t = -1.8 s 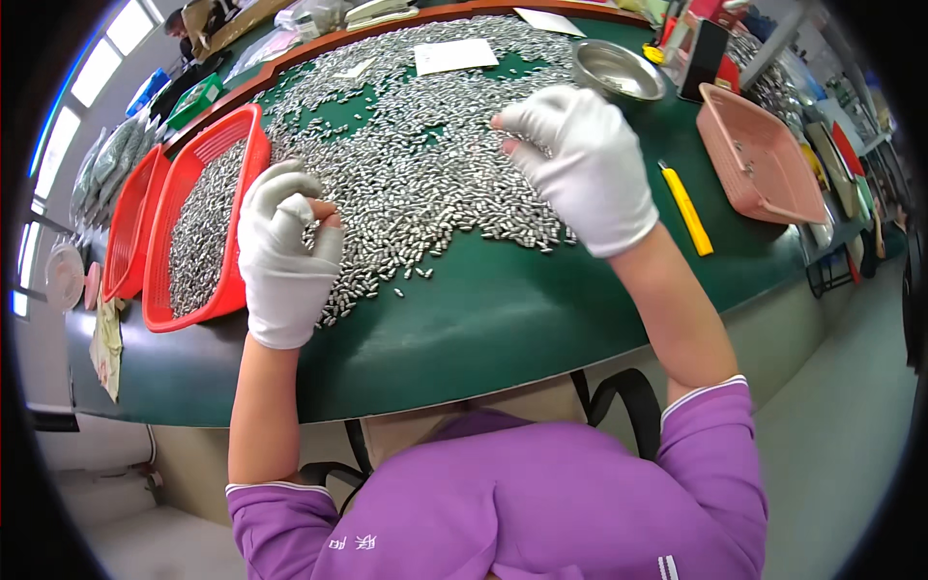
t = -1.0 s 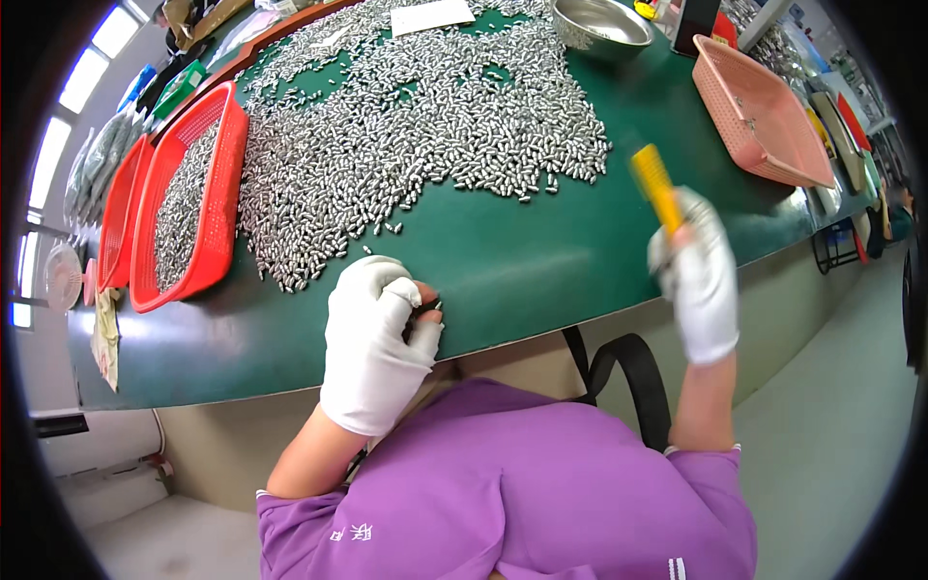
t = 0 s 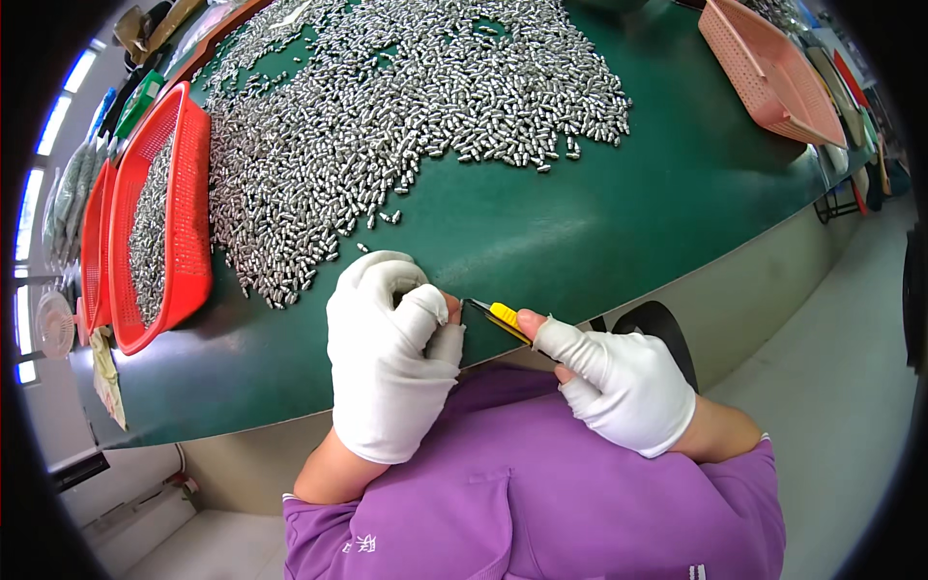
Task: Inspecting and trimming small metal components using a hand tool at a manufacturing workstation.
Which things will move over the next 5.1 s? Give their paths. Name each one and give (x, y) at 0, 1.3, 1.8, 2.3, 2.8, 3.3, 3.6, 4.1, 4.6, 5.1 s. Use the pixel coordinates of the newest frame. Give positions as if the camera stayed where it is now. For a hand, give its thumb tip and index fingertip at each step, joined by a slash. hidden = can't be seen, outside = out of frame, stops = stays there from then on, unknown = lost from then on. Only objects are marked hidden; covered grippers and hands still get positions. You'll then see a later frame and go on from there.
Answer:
yellow utility knife: (519, 328) (715, 128) (675, 107) stops
left hand: (445, 310)/(436, 314) (439, 300)/(434, 291) (350, 176)/(359, 175) (343, 195)/(376, 190) (404, 214)/(413, 211) (396, 206)/(399, 214) (381, 209)/(392, 196) (390, 207)/(405, 205) (394, 205)/(406, 207) (389, 201)/(419, 209)
right hand: (570, 368)/(524, 310) (716, 164)/(708, 113) (465, 163)/(469, 141) (460, 174)/(456, 158) (419, 216)/(412, 196) (443, 127)/(438, 115) (449, 156)/(443, 141) (419, 185)/(415, 162) (419, 165)/(407, 146) (422, 215)/(400, 189)

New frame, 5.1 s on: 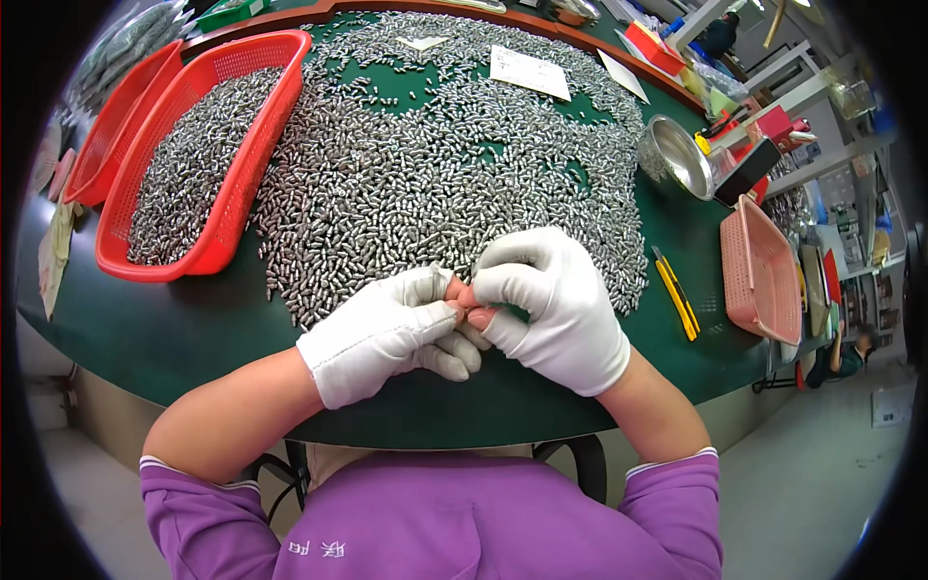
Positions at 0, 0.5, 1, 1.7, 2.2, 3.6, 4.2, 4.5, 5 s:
left hand: (464, 297)/(473, 309) (415, 236)/(505, 269) (453, 279)/(491, 289) (456, 284)/(474, 291) (459, 293)/(471, 301) (465, 307)/(463, 308) (428, 246)/(489, 282) (398, 214)/(488, 259) (427, 239)/(487, 250)
right hand: (479, 318)/(481, 295) (478, 317)/(480, 301) (480, 309)/(489, 295) (479, 301)/(477, 283) (470, 302)/(470, 276) (474, 313)/(467, 291) (471, 313)/(483, 291) (467, 331)/(468, 309) (469, 329)/(474, 311)

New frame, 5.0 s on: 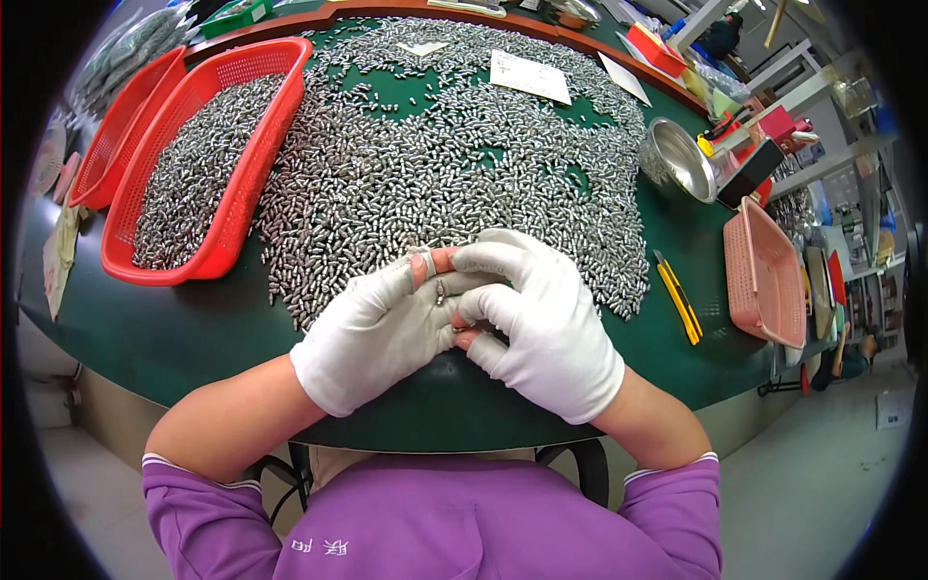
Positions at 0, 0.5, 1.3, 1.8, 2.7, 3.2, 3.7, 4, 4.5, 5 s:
left hand: (426, 246)/(487, 256) (467, 324)/(465, 305) (454, 307)/(464, 305) (435, 277)/(455, 298) (458, 296)/(461, 304) (458, 297)/(461, 308) (450, 291)/(462, 297) (457, 303)/(465, 300) (461, 302)/(463, 312) (453, 293)/(465, 305)
right hand: (470, 335)/(474, 317) (471, 322)/(462, 301) (473, 315)/(457, 290) (502, 280)/(504, 262) (485, 298)/(493, 286) (492, 281)/(494, 262) (514, 266)/(514, 256) (501, 282)/(508, 270) (482, 301)/(491, 283) (503, 277)/(503, 260)

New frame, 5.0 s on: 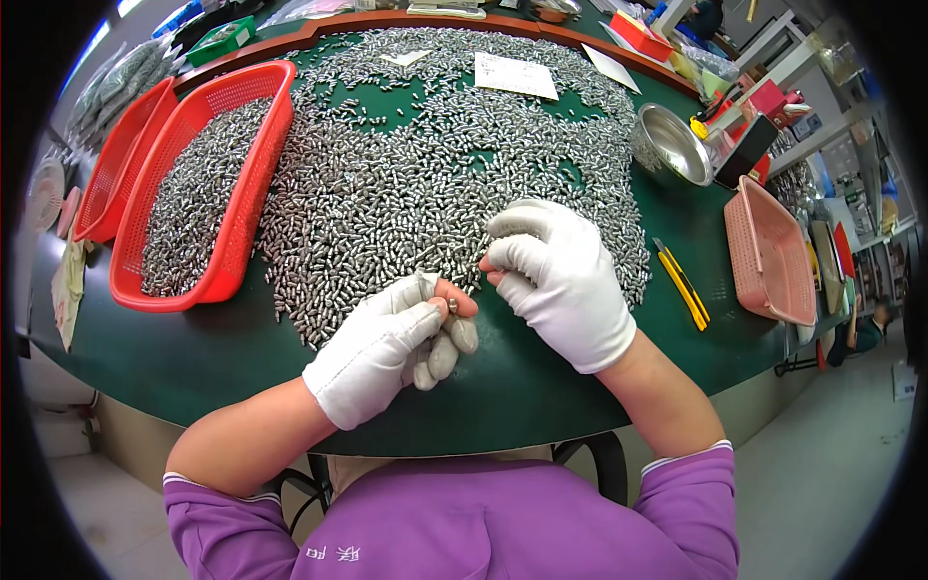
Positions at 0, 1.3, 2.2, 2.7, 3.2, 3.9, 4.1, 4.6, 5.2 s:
small silver metal part: hidden hidden hidden hidden hidden (466, 319) (466, 319) (460, 307) (419, 268)
left hand: (450, 297)/(464, 307) (456, 298)/(462, 314) (440, 288)/(447, 291) (460, 305)/(461, 313) (455, 300)/(462, 312) (461, 310)/(457, 313) (463, 312)/(457, 312) (457, 302)/(457, 307) (411, 270)/(411, 269)
right hand: (501, 277)/(499, 261) (496, 285)/(497, 263) (487, 294)/(491, 279) (487, 289)/(492, 270) (482, 299)/(482, 277) (473, 322)/(479, 306) (472, 318)/(475, 306) (498, 259)/(499, 257) (611, 193)/(617, 172)

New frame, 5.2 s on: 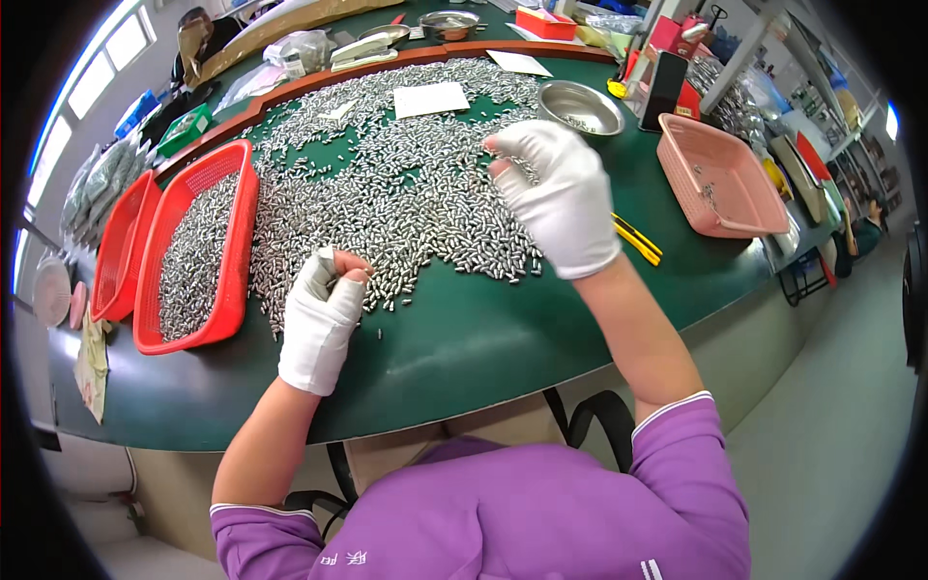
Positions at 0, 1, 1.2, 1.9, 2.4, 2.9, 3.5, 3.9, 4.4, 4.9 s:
yellow utility knife: (632, 238) (496, 383) (478, 381) (471, 381) (490, 372) (638, 224) (626, 216) stops
small silver metal part: (368, 271) (428, 352) (426, 352) (428, 355) (426, 359) (350, 267) hidden hidden hidden hidden
left hand: (362, 274)/(363, 273) (415, 358)/(416, 348) (413, 358)/(415, 349) (415, 362)/(415, 356) (410, 363)/(409, 358) (350, 258)/(348, 262) (345, 261)/(354, 247) (385, 291)/(394, 285) (391, 292)/(395, 293) (381, 286)/(387, 284)
right hand: (504, 165)/(500, 146) (532, 412)/(508, 366) (522, 416)/(488, 373) (512, 420)/(478, 373) (534, 399)/(496, 353) (627, 242)/(624, 213) (432, 264)/(438, 259) (406, 300)/(405, 284) (405, 299)/(403, 281) (402, 293)/(398, 279)

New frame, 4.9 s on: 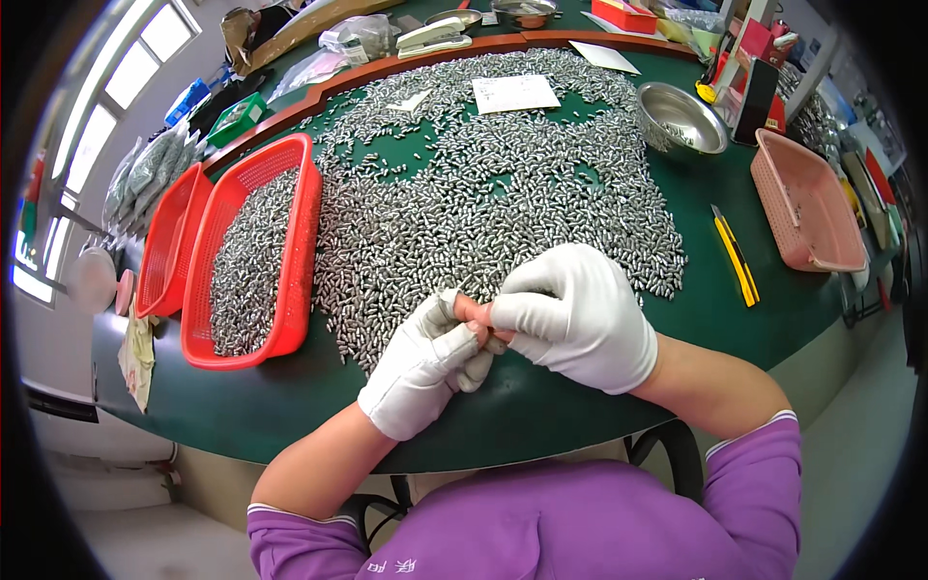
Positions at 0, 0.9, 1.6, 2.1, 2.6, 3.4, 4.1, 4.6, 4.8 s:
yellow utility knife: (735, 257) (735, 257) (743, 300) (585, 430) (561, 437) (563, 438) (718, 296) (746, 307) (746, 307)
small silver metal part: (487, 329) hidden (518, 406) (517, 399) (514, 404) (511, 404) hidden hidden hidden
left hand: (475, 324)/(481, 318) (486, 380)/(483, 374) (514, 410)/(511, 401) (505, 406)/(501, 399) (501, 410)/(496, 412) (496, 408)/(494, 408) (333, 374)/(347, 365) (372, 371)/(380, 347) (374, 364)/(385, 351)
right hand: (499, 332)/(496, 318) (701, 226)/(714, 195) (737, 313)/(736, 299) (610, 461)/(588, 417) (591, 475)/(566, 424) (589, 472)/(562, 420) (703, 305)/(717, 266) (607, 351)/(601, 334) (498, 391)/(495, 380)

